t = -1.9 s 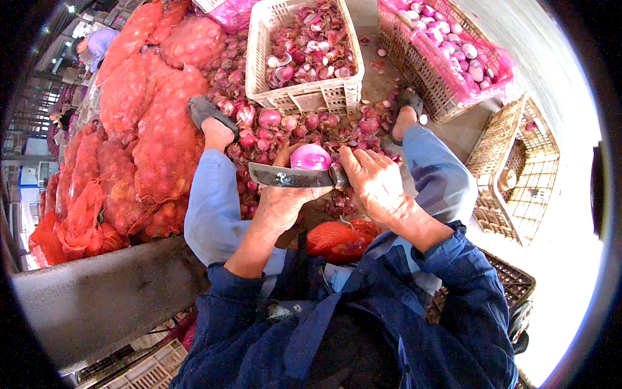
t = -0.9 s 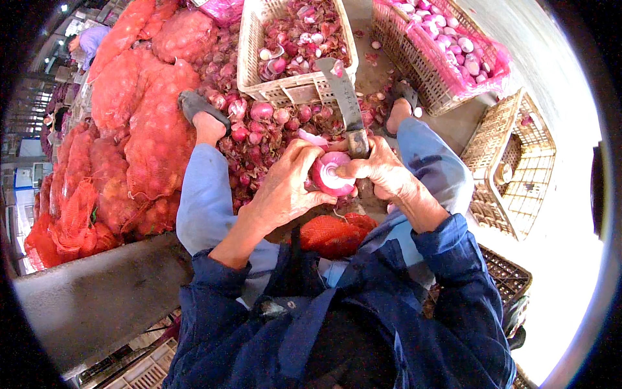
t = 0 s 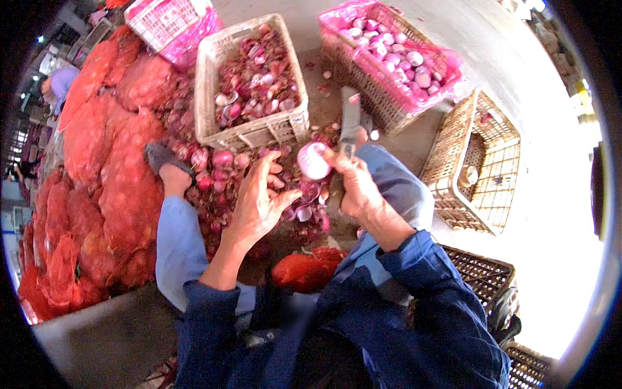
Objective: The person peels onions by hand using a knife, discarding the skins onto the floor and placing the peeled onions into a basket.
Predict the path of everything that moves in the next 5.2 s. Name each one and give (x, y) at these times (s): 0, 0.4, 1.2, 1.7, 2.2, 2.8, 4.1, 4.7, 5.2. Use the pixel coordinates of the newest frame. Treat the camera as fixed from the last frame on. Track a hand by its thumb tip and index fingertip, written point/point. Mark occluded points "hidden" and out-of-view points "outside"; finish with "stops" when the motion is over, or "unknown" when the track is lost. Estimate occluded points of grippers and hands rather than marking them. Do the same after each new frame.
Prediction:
curved-blade knife: (349, 128) (360, 123) (337, 141) (323, 146) (281, 191) (271, 202) (332, 177) (301, 150) (337, 140)
red onion: (314, 160) (334, 136) hidden hidden hidden hidden hidden hidden hidden
red onion: hidden hidden (273, 220) (277, 192) (265, 183) (259, 196) (267, 227) (267, 220) (253, 204)
left hand: (300, 195)/(277, 154) (294, 191)/(285, 175) (279, 218)/(263, 224) (276, 195)/(274, 189) (270, 201)/(257, 159) (268, 225)/(250, 171) (251, 249)/(267, 198) (271, 242)/(264, 185) (232, 219)/(250, 181)
right hand: (326, 150)/(318, 155) (343, 124)/(340, 126) (322, 169)/(320, 168) (312, 182)/(315, 176) (322, 206)/(311, 178) (309, 210)/(303, 183) (339, 186)/(342, 178) (290, 218)/(294, 205) (328, 185)/(327, 177)

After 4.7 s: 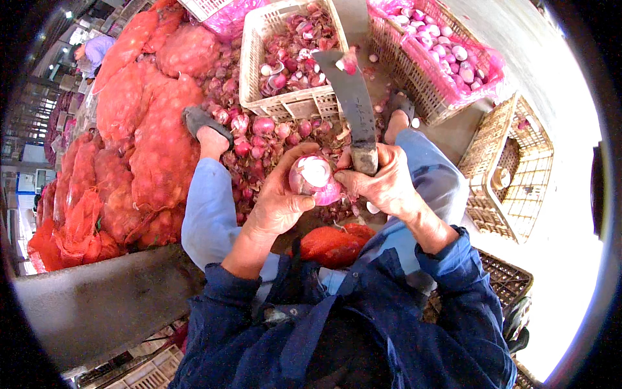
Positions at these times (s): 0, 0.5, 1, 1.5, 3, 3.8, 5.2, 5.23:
curved-blade knife: (356, 115) (387, 116) (356, 116) (337, 160) (381, 137) (368, 122) (334, 211) (334, 213)
red onion: (313, 179) (301, 162) (323, 175) (303, 163) (312, 176) (303, 160) (310, 202) (310, 204)
left hand: (315, 200)/(313, 146) (278, 172)/(300, 141) (322, 192)/(325, 151) (290, 173)/(299, 139) (306, 200)/(312, 153) (314, 183)/(286, 144) (271, 199)/(316, 184) (269, 203)/(315, 186)
right hand: (337, 179)/(342, 168) (374, 158)/(373, 150) (341, 172)/(343, 160) (361, 173)/(362, 136) (388, 154)/(391, 141) (328, 169)/(333, 160) (350, 216)/(348, 190) (350, 218)/(349, 192)

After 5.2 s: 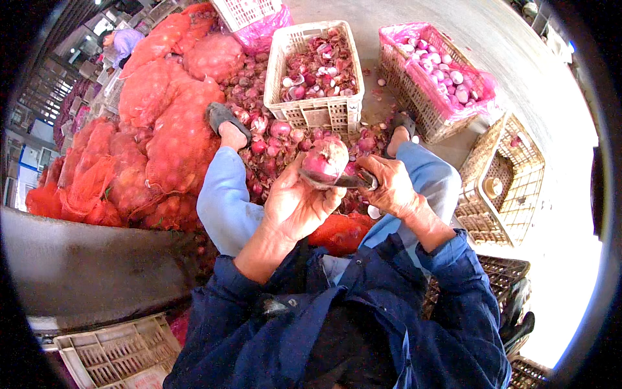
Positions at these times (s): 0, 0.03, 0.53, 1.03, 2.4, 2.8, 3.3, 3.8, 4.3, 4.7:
curved-blade knife: (342, 181) (342, 183) (336, 174) (343, 168) (349, 125) (350, 124) (384, 121) (378, 115) (377, 119) (390, 122)
red onion: (326, 161) (326, 162) (312, 160) (312, 167) (328, 182) (327, 182) (334, 185) (347, 190) (360, 167) (367, 165)
left hand: (294, 154)/(331, 149) (293, 157)/(330, 150) (284, 161)/(307, 140) (280, 164)/(305, 147) (335, 195)/(335, 171) (331, 195)/(332, 170) (346, 211)/(338, 167) (355, 227)/(338, 140) (366, 194)/(362, 137) (362, 192)/(367, 141)
right hand: (355, 188)/(356, 163) (356, 189)/(356, 164) (360, 196)/(362, 171) (335, 220)/(336, 217) (349, 187)/(343, 168) (349, 183)/(343, 169) (362, 167)/(359, 158) (364, 145)/(364, 140) (364, 175)/(365, 162) (381, 168)/(370, 149)

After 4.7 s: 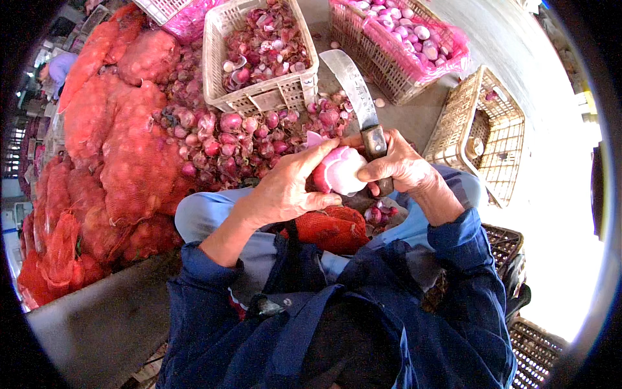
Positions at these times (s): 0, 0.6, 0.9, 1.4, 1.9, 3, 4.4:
curved-blade knife: (363, 112) (400, 105) (428, 91) (440, 37) (401, 111) (384, 130) (353, 140)
red onion: (341, 171) (370, 119) (405, 89) hidden hidden hidden hidden
red onion: hidden hidden hidden hidden hidden (335, 129) (338, 163)
left hand: (341, 205)/(336, 139) (335, 169)/(325, 136) (326, 174)/(320, 141) (331, 177)/(327, 151) (278, 159)/(263, 151) (333, 125)/(334, 113) (326, 177)/(337, 141)
right hand: (360, 175)/(342, 148) (383, 112)/(371, 116) (411, 84)/(406, 90) (427, 31)/(419, 32) (384, 143)/(380, 138) (385, 148)/(388, 132) (377, 164)/(381, 151)

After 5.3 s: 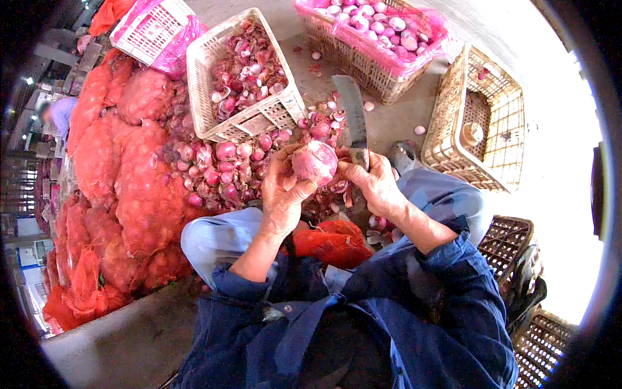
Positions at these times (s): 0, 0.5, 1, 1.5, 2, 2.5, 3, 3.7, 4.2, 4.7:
curved-blade knife: (356, 126) (308, 178) (314, 177) (341, 137) (321, 172) (320, 183) (319, 181) (334, 152) (327, 158) (334, 145)
red onion: (315, 163) (303, 168) (310, 182) (289, 173) (298, 173) (291, 173) (292, 172) (300, 177) (315, 189) (318, 193)
left hand: (317, 183)/(298, 144) (314, 187)/(292, 147) (313, 195)/(314, 171) (282, 192)/(283, 146) (295, 190)/(298, 151) (303, 192)/(285, 149) (306, 191)/(287, 151) (313, 196)/(299, 160) (331, 209)/(316, 173) (330, 209)/(320, 176)
right hand: (341, 164)/(335, 162) (345, 185)/(341, 158) (346, 186)/(344, 167) (344, 173)/(345, 159) (338, 197)/(340, 178) (349, 191)/(351, 175) (347, 199)/(349, 180) (337, 187)/(336, 166) (339, 197)/(337, 175) (341, 191)/(334, 178)

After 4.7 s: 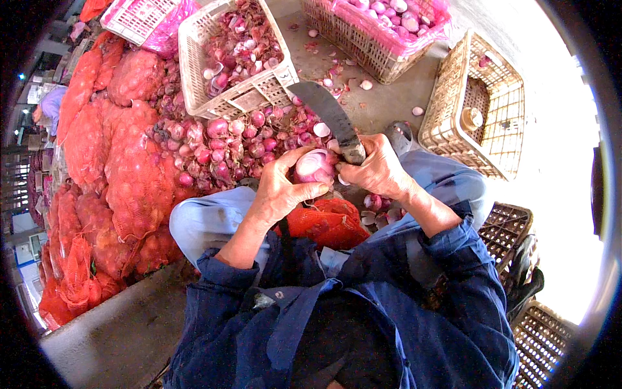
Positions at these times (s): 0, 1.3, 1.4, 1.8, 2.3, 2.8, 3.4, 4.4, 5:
curved-blade knife: (333, 119) (311, 148) (310, 156) (332, 131) (374, 122) (364, 125) (359, 122) (322, 115) (276, 150)
red onion: (315, 168) (322, 169) (323, 171) (326, 163) (340, 142) (331, 143) (329, 157) (303, 137) (271, 140)
left hand: (328, 186)/(317, 151) (314, 155)/(324, 154) (313, 158)/(323, 157) (304, 157)/(318, 145) (322, 174)/(320, 161) (336, 174)/(321, 128) (331, 178)/(314, 142) (314, 159)/(286, 122) (287, 156)/(266, 130)
right hand: (340, 167)/(333, 153) (327, 182)/(326, 147) (329, 184)/(325, 148) (331, 176)/(329, 143) (356, 131)/(347, 132) (351, 126)/(336, 128) (342, 145)/(336, 140) (323, 117)/(300, 132) (312, 156)/(301, 121)

